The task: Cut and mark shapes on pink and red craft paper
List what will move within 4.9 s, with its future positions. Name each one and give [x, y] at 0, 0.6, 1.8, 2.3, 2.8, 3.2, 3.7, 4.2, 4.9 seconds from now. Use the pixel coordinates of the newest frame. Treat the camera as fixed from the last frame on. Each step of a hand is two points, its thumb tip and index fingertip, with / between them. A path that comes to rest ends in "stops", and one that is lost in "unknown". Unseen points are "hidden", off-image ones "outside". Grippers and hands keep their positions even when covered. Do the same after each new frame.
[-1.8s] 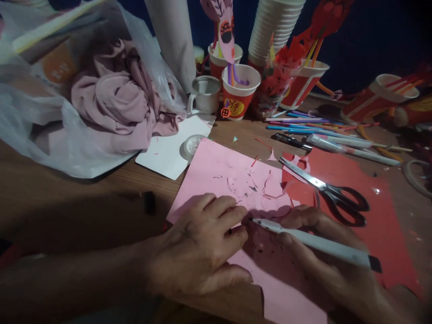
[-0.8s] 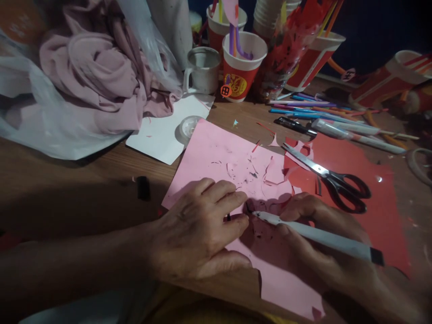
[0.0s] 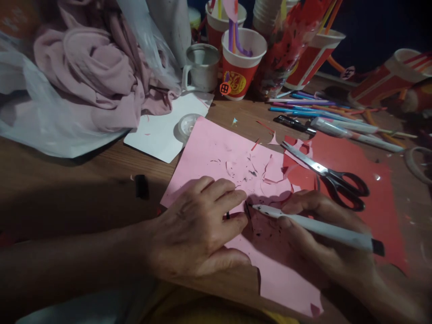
white marker with black end: [316, 227] [314, 227] [317, 229] [320, 234] [317, 230] [321, 232] [321, 232] [323, 233] [323, 236]
right hand: [283, 215]/[288, 215] [281, 214]/[286, 215] [282, 221]/[285, 217] [284, 221]/[289, 226] [281, 219]/[286, 219] [281, 221]/[287, 222] [282, 221]/[289, 228] [287, 222]/[292, 227] [284, 222]/[288, 230]

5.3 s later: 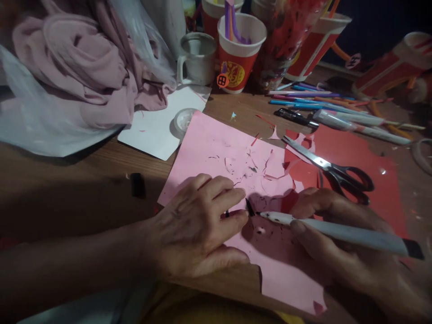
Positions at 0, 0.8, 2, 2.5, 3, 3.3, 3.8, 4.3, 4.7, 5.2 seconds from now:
white marker with black end: [336, 231] [335, 225] [331, 212] [321, 217] [313, 216] [310, 215] [313, 218] [314, 217] [310, 216] [309, 216]
left hand: [251, 254]/[242, 220] [252, 254]/[244, 221] [257, 264]/[249, 211] [255, 269]/[250, 213] [257, 269]/[248, 214] [258, 270]/[246, 216] [254, 262]/[248, 214] [255, 266]/[250, 213] [258, 271]/[249, 215] [257, 270]/[249, 216]
right hand: [291, 220]/[296, 225] [294, 216]/[299, 220] [301, 200]/[304, 204] [291, 208]/[294, 211] [286, 209]/[290, 212] [283, 207]/[286, 208] [288, 209]/[292, 215] [287, 207]/[290, 210] [283, 207]/[288, 212] [284, 207]/[287, 211]

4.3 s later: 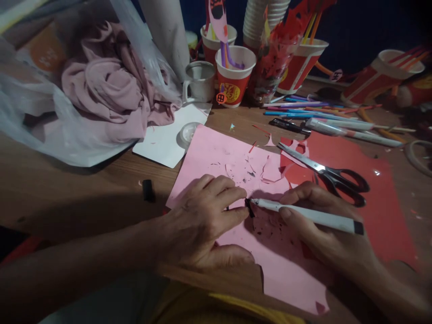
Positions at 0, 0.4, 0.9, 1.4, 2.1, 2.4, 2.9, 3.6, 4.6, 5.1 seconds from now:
white marker with black end: [306, 214] [302, 214] [302, 213] [302, 213] [307, 218] [306, 217] [356, 195] [345, 183] [304, 216] [299, 214]
left hand: [254, 260]/[250, 214] [256, 263]/[249, 216] [256, 262]/[248, 216] [256, 262]/[250, 216] [256, 261]/[250, 216] [255, 261]/[249, 216] [225, 223]/[240, 209] [218, 187]/[233, 189] [246, 227]/[243, 209] [246, 226]/[245, 208]
right hand: [283, 206]/[285, 209] [279, 207]/[283, 210] [280, 207]/[282, 210] [278, 206]/[280, 208] [281, 209]/[285, 214] [279, 209]/[283, 215] [327, 184]/[331, 190] [325, 181]/[326, 169] [281, 207]/[277, 205] [277, 206]/[274, 206]

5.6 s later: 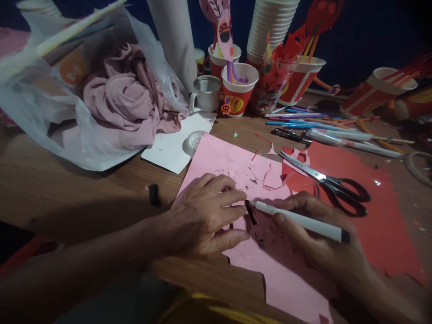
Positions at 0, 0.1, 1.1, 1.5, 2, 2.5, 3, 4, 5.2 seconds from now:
white marker with black end: [300, 221] [300, 221] [299, 221] [300, 220] [300, 222] [313, 221] [350, 192] [336, 201] [298, 230]
left hand: [250, 234]/[245, 216] [250, 234]/[245, 216] [249, 234]/[246, 216] [248, 234]/[246, 215] [250, 232]/[246, 215] [248, 233]/[246, 217] [216, 196]/[235, 198] [229, 200]/[225, 195] [213, 258]/[226, 227]
right hand: [278, 214]/[277, 214] [279, 215]/[279, 215] [277, 213]/[276, 213] [278, 214]/[279, 213] [276, 215]/[277, 214] [287, 210]/[289, 211] [334, 185]/[319, 174] [311, 206]/[310, 186] [275, 226]/[274, 225]

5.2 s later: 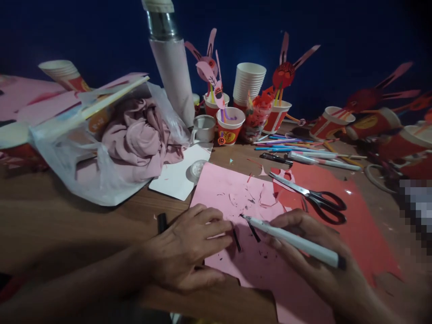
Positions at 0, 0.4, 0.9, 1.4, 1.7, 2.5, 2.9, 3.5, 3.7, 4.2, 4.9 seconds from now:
white marker with black end: [292, 239] [279, 237] [276, 237] [274, 237] [276, 241] [279, 231] [290, 241] [278, 241] [277, 241] [280, 246] [282, 247]
right hand: [275, 239]/[274, 238] [263, 235]/[263, 235] [260, 235]/[259, 236] [257, 234]/[256, 234] [260, 238]/[258, 238] [269, 234]/[260, 227] [272, 236]/[274, 239] [260, 236]/[262, 241] [258, 235]/[259, 240] [259, 241]/[262, 246] [262, 244]/[262, 247]

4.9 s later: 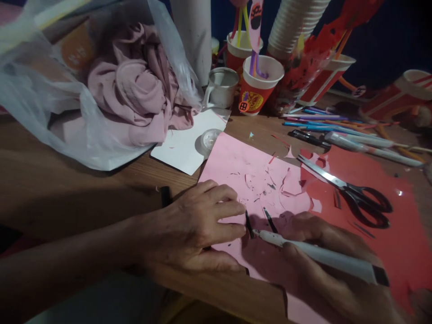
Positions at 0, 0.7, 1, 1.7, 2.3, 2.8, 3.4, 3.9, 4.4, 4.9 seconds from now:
white marker with black end: [317, 253] [318, 255] [319, 255] [320, 256] [321, 258] [325, 255] [374, 221] hidden outside [342, 242]
left hand: [241, 273]/[242, 235] [242, 269]/[242, 235] [240, 270]/[242, 234] [241, 269]/[242, 235] [239, 268]/[242, 235] [242, 269]/[243, 236] [233, 224]/[248, 226] [239, 235]/[246, 238] [251, 203]/[246, 204] [249, 199]/[243, 201]
right hand: [286, 241]/[288, 247] [287, 243]/[286, 247] [290, 244]/[287, 246] [290, 245]/[290, 252] [292, 245]/[294, 255] [297, 243]/[300, 253] [343, 212]/[331, 194] [428, 289]/outside [417, 256]/[375, 222] [314, 235]/[309, 229]

